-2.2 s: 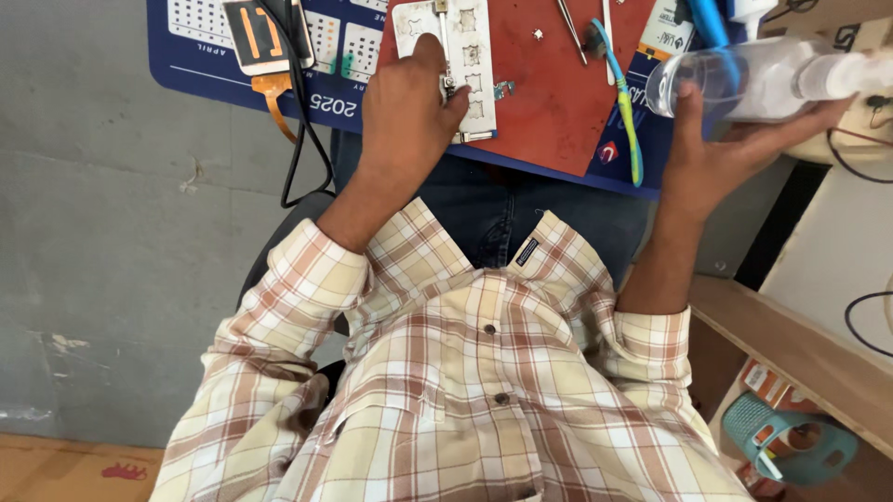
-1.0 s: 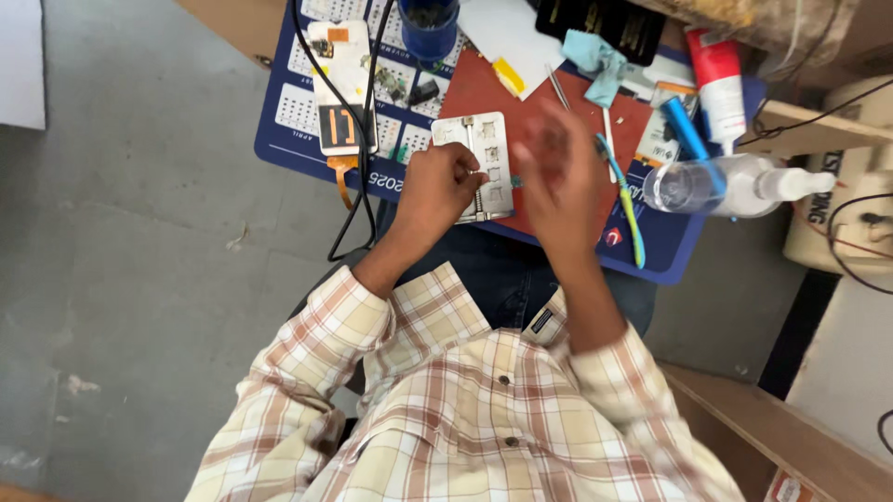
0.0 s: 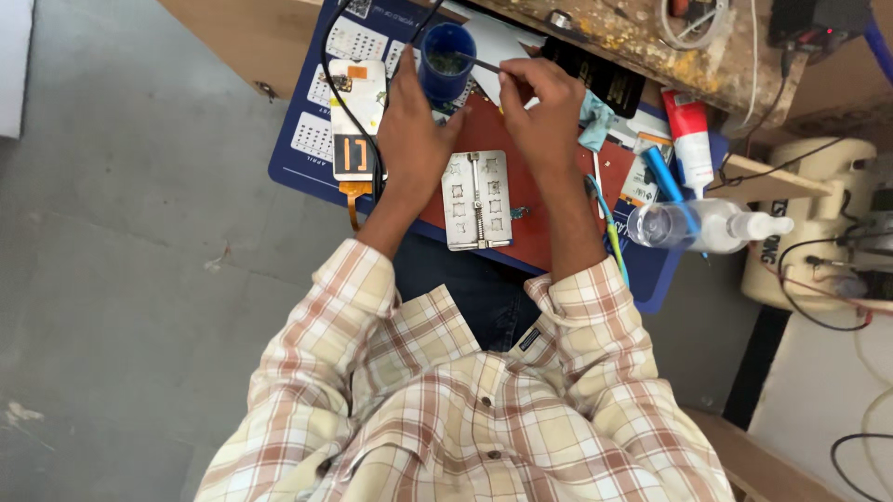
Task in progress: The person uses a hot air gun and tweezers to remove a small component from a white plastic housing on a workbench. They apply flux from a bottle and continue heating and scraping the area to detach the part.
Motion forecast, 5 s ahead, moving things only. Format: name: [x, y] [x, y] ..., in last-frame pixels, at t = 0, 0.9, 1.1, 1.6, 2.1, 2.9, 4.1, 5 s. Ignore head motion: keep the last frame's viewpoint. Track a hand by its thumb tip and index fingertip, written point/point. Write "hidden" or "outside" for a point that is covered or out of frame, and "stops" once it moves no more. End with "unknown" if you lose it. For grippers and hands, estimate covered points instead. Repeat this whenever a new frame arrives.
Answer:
blue flux jar: [446, 61] [457, 76] [456, 81] [460, 77] hidden hidden hidden hidden
flat metal blade: [483, 64] [493, 117] [485, 128] [505, 124] [532, 233] [527, 232] [533, 230] [520, 234]
left hand: [465, 112]/[403, 50] [440, 101]/[453, 54] [444, 102]/[457, 57] [466, 106]/[436, 58] [459, 144]/[447, 147] [484, 194]/[474, 195] stops
right hand: [505, 74]/[506, 68] [511, 132]/[512, 125] [506, 138]/[506, 131] [531, 147]/[526, 143] [549, 249]/[554, 245] [541, 250]/[545, 250] [542, 249]/[547, 250] [531, 256]/[534, 256]

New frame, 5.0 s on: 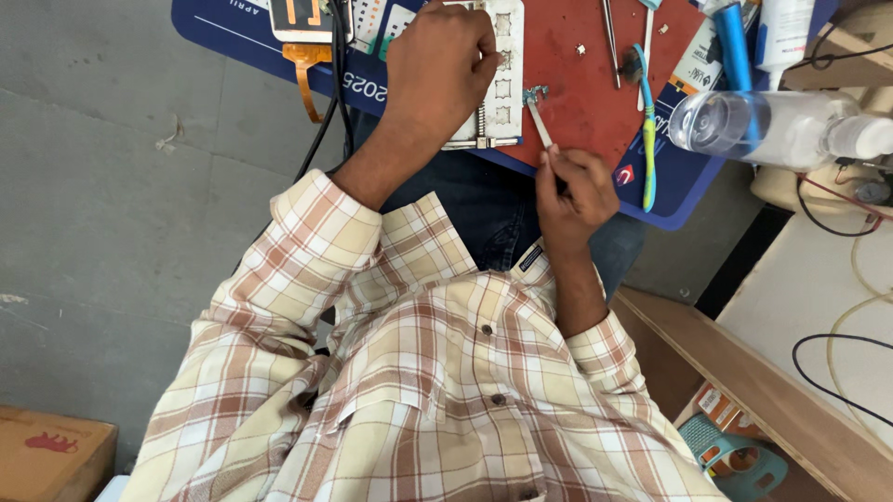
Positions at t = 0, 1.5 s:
left hand: [489, 55]/[480, 58] [491, 50]/[488, 29]

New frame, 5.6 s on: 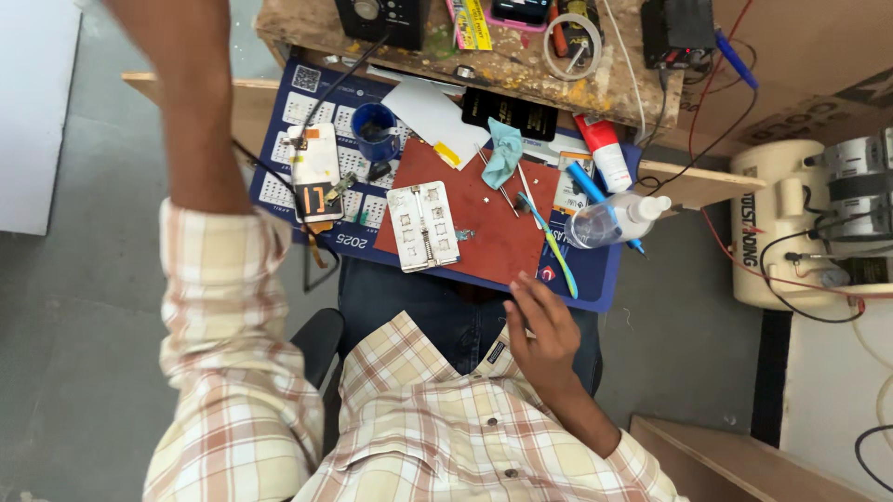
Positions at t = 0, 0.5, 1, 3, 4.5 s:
right hand: [507, 298]/[514, 282] [382, 244]/[373, 189] [376, 247]/[375, 185] [521, 274]/[523, 268] [512, 204]/[513, 197]

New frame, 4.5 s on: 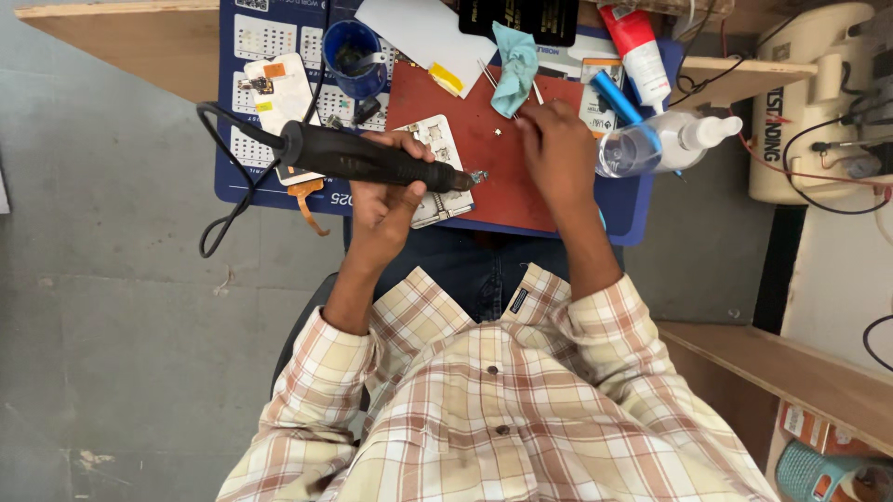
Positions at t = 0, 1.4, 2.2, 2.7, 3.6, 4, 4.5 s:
black hot air gun: [374, 159] [371, 168] [360, 178] [376, 180] [378, 174] stops
metal tweezers: [502, 96] [532, 187] [581, 211] [559, 220] [557, 215] [557, 216] [566, 211]
left hand: [428, 184]/[395, 144] [428, 177]/[389, 145] [418, 182]/[377, 153] [432, 183]/[394, 151] [434, 187]/[398, 153] [435, 189]/[395, 148] [432, 196]/[392, 148]
right hand: [524, 122]/[526, 114] [541, 220]/[533, 193] [568, 215]/[569, 200] [539, 208]/[542, 194] [540, 203]/[541, 194] stops

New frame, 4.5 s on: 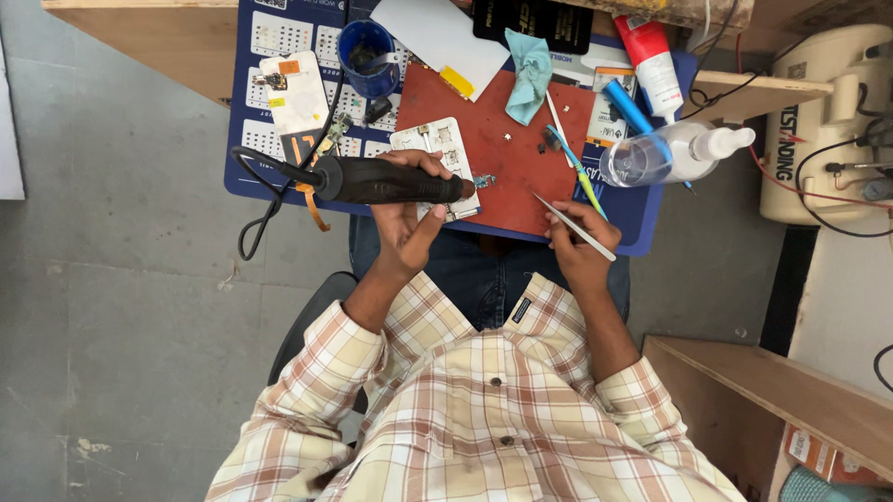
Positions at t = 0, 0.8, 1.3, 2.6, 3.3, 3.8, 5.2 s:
metal tweezers: [576, 227] [582, 227] [577, 231] [553, 249] [516, 235] [511, 232] [508, 235]
right hand: [555, 213]/[555, 203] [564, 217]/[559, 207] [556, 213]/[558, 210] [544, 237]/[547, 224] [504, 223]/[512, 220] [502, 225]/[508, 219] [499, 227]/[503, 224]

